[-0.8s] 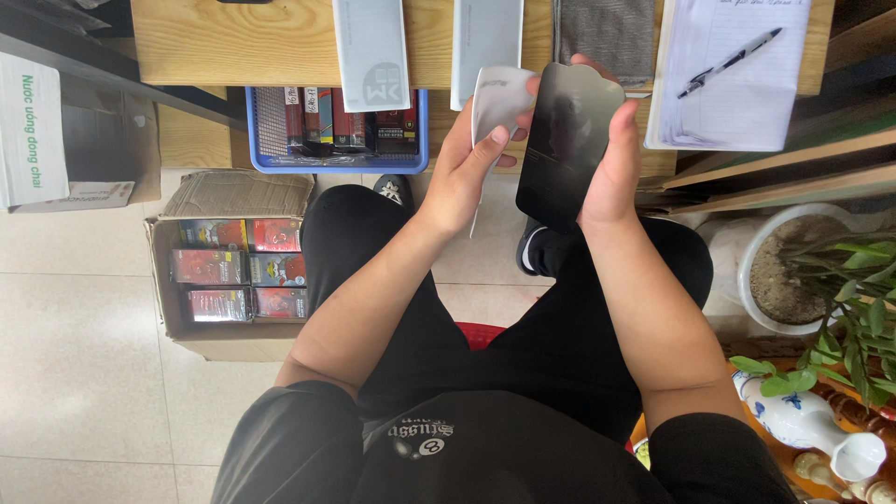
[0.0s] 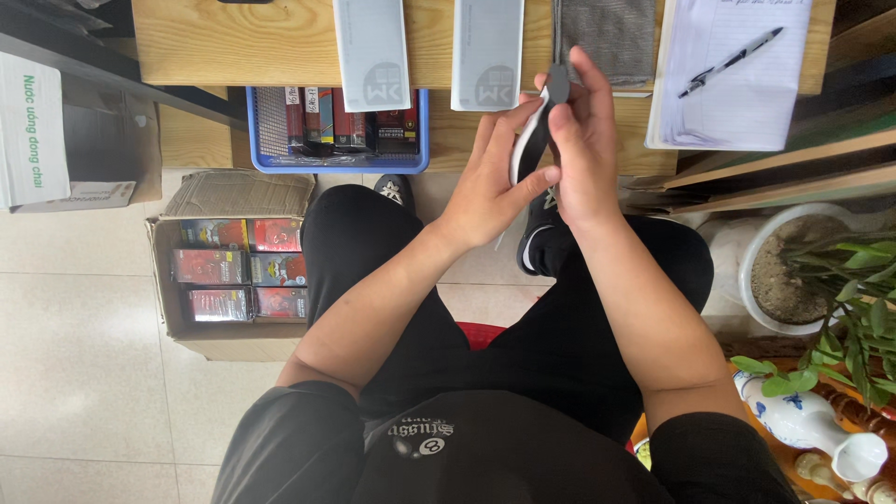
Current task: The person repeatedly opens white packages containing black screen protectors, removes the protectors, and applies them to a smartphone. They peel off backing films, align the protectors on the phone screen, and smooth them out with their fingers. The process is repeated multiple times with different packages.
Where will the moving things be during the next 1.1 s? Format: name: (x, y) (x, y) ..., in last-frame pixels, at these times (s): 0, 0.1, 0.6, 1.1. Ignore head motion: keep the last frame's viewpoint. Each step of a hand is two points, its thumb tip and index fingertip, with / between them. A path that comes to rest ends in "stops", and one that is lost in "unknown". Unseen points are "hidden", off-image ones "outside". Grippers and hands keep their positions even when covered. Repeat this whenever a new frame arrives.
black glossy screen protector: (539, 137) (522, 134) (514, 132) (515, 135)
white paper sleeve: (521, 147) (506, 143) (483, 231) (484, 233)
left hand: (554, 176)/(538, 108) (539, 163)/(534, 111) (468, 123)/(547, 119) (470, 128)/(544, 132)
right hand: (562, 117)/(576, 61) (566, 117)/(576, 60) (601, 91)/(581, 77) (556, 107)/(548, 122)

